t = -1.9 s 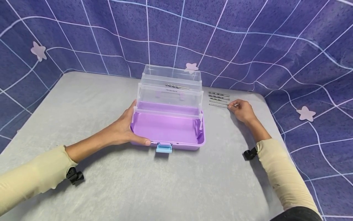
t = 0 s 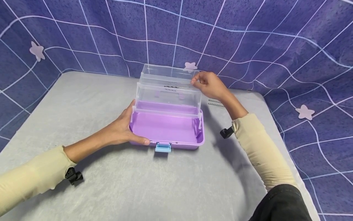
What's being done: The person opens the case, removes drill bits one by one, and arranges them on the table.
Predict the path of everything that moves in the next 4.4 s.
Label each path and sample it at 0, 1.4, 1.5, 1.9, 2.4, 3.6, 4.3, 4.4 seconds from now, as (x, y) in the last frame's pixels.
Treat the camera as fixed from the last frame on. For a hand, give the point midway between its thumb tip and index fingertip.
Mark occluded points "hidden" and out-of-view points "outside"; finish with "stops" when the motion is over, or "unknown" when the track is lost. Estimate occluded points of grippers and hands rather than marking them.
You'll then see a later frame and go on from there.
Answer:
thin silver drill bit: (181, 83) (212, 81) (214, 81) (221, 90) (219, 105) (217, 108) stops
right hand: (188, 83) (219, 80) (222, 80) (229, 89) (226, 102) (190, 83) (181, 85) (182, 84)

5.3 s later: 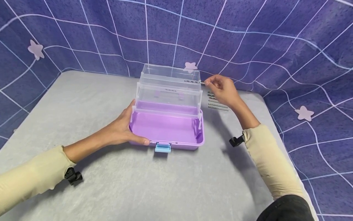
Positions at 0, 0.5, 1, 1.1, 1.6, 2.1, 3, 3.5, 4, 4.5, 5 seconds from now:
long dark twist drill bit: (195, 82) (209, 84) (218, 95) (218, 96) (219, 108) (219, 110) stops
right hand: (202, 83) (215, 86) (223, 96) (224, 99) (225, 108) (224, 111) (224, 109) (220, 100) (209, 90) (191, 84) (181, 86)

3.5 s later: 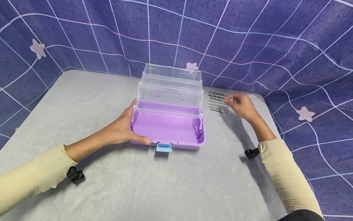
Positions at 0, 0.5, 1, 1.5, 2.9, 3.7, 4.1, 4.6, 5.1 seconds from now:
short dark twist drill bit: (175, 90) (175, 90) (175, 90) (175, 90) (194, 82) (217, 93) (221, 102) (219, 113) (219, 113)
right hand: (221, 100) (210, 90) (192, 84) (182, 86) (198, 84) (220, 93) (225, 104) (223, 114) (222, 115)

